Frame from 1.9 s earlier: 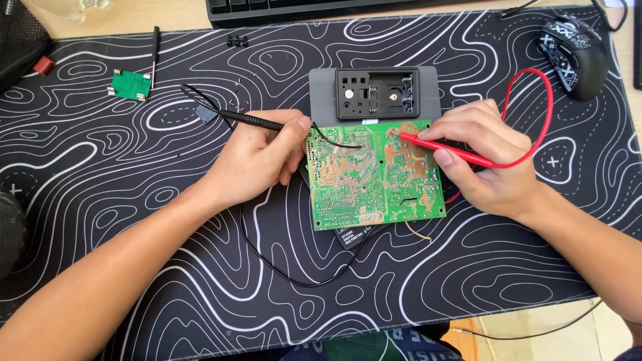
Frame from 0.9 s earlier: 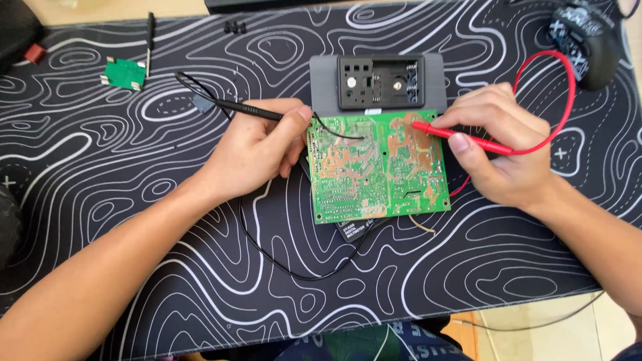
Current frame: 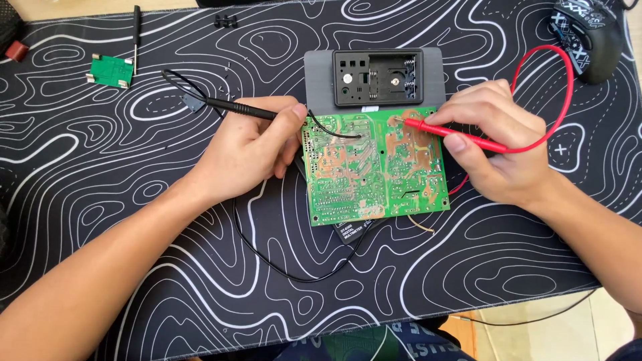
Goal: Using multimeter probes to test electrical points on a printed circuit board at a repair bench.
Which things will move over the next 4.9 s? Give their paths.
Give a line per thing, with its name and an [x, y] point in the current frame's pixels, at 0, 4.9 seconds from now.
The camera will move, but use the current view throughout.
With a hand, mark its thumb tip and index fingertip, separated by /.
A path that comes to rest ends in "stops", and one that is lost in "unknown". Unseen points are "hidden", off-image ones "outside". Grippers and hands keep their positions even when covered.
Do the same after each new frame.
red multimeter probe: [455, 135] [482, 133]
right hand: [451, 133]/[433, 122] [483, 131]/[463, 132]

